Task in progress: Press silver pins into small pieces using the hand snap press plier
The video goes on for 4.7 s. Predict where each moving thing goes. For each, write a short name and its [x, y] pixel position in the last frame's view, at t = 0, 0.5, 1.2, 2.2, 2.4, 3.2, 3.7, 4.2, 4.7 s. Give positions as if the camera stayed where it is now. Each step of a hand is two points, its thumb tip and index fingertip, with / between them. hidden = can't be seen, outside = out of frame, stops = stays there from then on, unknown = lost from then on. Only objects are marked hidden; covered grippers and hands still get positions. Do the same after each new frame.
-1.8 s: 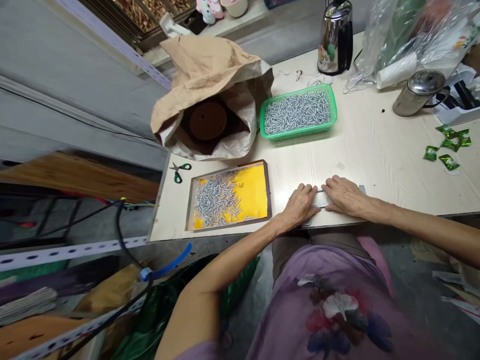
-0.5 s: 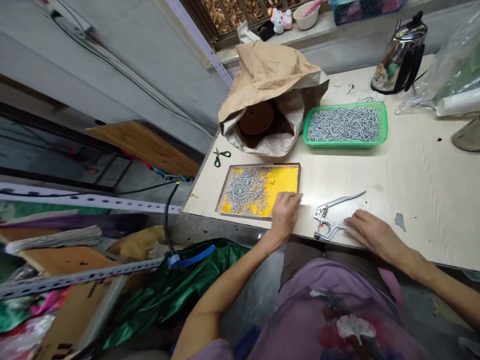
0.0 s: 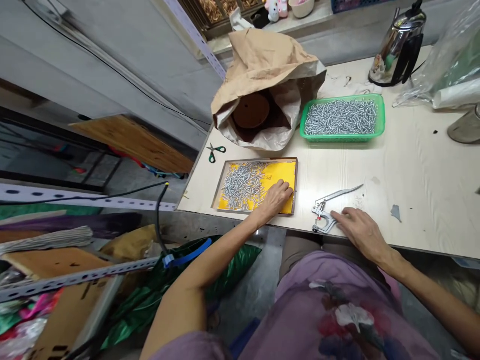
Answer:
silver hand snap press plier: [328, 210] [329, 208] [328, 210] [327, 208] [327, 209] [342, 210] [340, 209] [325, 206] [327, 201]
left hand: [289, 192]/[289, 196] [287, 196]/[288, 197] [317, 220]/[317, 224] [320, 223]/[319, 228] [320, 223]/[319, 228] [341, 217]/[343, 203] [344, 213]/[344, 202] [356, 238]/[354, 217] [353, 234]/[354, 222]
right hand: [342, 220]/[331, 215] [313, 210]/[312, 215] [342, 210]/[339, 205] [341, 217]/[335, 189] [342, 217]/[341, 195] [348, 215]/[348, 203] [346, 211]/[345, 200] [344, 184]/[342, 187] [312, 215]/[315, 218]

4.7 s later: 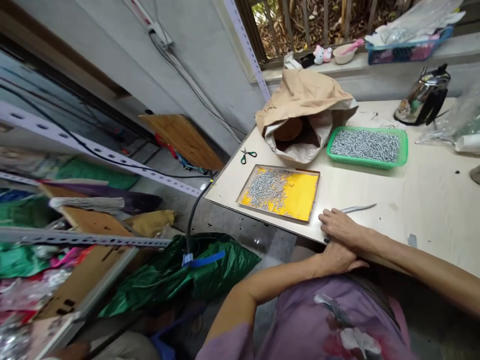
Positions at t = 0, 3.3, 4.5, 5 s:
silver hand snap press plier: [341, 218] [341, 229] [343, 224] [343, 224]
left hand: [364, 255]/[365, 244] [356, 280]/[354, 280] [335, 235]/[330, 238] [333, 234]/[329, 239]
right hand: [325, 228]/[328, 231] [348, 240]/[343, 228] [355, 232]/[352, 233] [355, 232]/[351, 232]

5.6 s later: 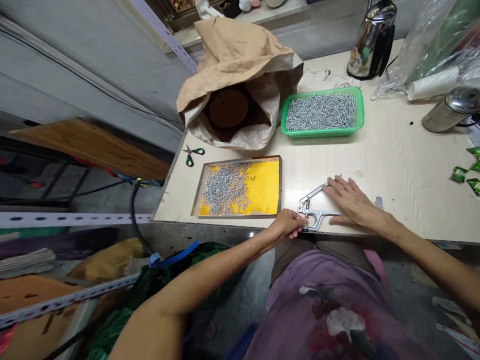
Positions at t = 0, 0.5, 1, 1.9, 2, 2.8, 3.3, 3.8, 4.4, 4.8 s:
silver hand snap press plier: [315, 207] [314, 207] [322, 207] [329, 210] [331, 207] [313, 209] [318, 200] stops
left hand: [307, 222]/[303, 226] [309, 221]/[303, 228] [318, 216]/[318, 205] [329, 214]/[326, 210] [331, 215]/[329, 204] [303, 220]/[301, 220] [288, 133]/[290, 131] [249, 164]/[252, 166] [270, 178]/[271, 181] [312, 205]/[306, 211]
right hand: [326, 217]/[320, 189] [329, 214]/[323, 192] [329, 212]/[325, 199] [337, 210]/[336, 212] [336, 209]/[332, 201] [330, 210]/[322, 208] [337, 202]/[328, 200] [331, 203]/[326, 198] stops

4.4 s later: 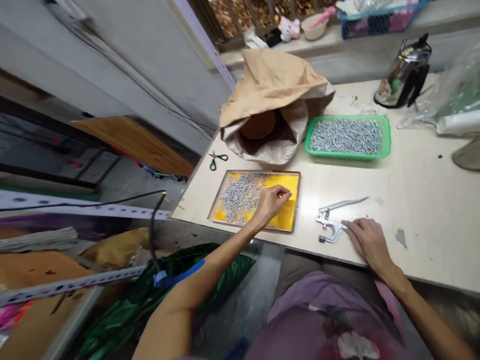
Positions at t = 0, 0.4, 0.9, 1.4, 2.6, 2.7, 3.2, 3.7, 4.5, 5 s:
silver hand snap press plier: [333, 220] [335, 221] [336, 222] [334, 222] [345, 224] [346, 223] [351, 226] [333, 227] stops
left hand: [289, 195]/[290, 197] [328, 229]/[322, 234] [324, 234]/[320, 237] [325, 237]/[321, 241] [341, 234]/[343, 215] [344, 234]/[347, 211] [351, 229]/[344, 227] [360, 256]/[363, 239] unknown
right hand: [349, 229]/[342, 223] [349, 229]/[342, 223] [349, 229]/[342, 223] [349, 230]/[342, 227] [348, 232]/[346, 214] [351, 235]/[348, 213] [351, 225]/[354, 230] [358, 207]/[357, 208] [310, 201]/[307, 206] [348, 140]/[345, 132]

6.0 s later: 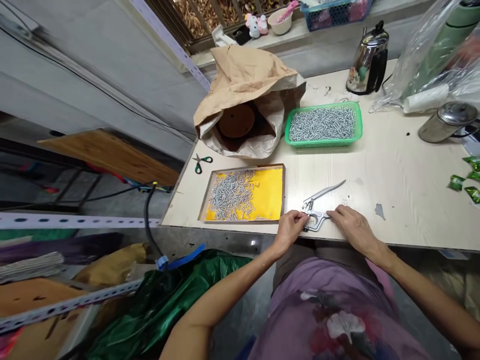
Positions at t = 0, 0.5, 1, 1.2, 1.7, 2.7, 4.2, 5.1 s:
silver hand snap press plier: [318, 207] [318, 207] [318, 207] [318, 208] [317, 210] [334, 215] [312, 215] [317, 210]
left hand: [307, 216]/[307, 220] [307, 220]/[308, 226] [306, 221]/[307, 227] [306, 221]/[307, 226] [306, 220]/[304, 225] [329, 220]/[327, 215] [253, 183]/[254, 188] [297, 212]/[295, 212]
right hand: [335, 217]/[327, 215] [337, 217]/[329, 216] [331, 219]/[328, 206] [331, 219]/[325, 189] [332, 217]/[331, 200] [340, 215]/[338, 216] [317, 133]/[315, 135] [338, 217]/[333, 222]

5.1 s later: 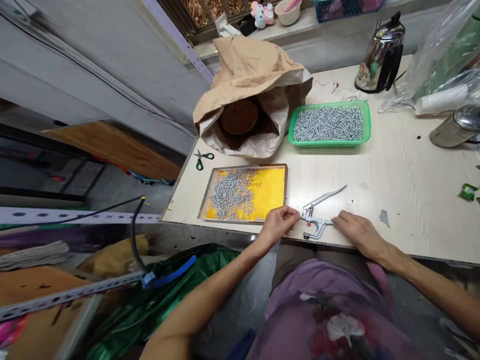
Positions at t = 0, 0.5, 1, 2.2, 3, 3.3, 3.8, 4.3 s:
silver hand snap press plier: [319, 215] [325, 213] [325, 213] [338, 214] [342, 215] [325, 213] [321, 210] [319, 211]
left hand: [298, 215]/[296, 216] [316, 227]/[313, 230] [315, 230]/[313, 232] [339, 222]/[339, 201] [341, 217]/[336, 215] [343, 227]/[349, 215] [346, 235]/[353, 228] [344, 236]/[351, 228]
right hand: [340, 223]/[335, 227] [349, 221]/[342, 225] [346, 221]/[341, 223] [339, 221]/[338, 204] [344, 212]/[345, 217] [346, 199]/[346, 200] [311, 221]/[317, 226] [299, 220]/[294, 208]

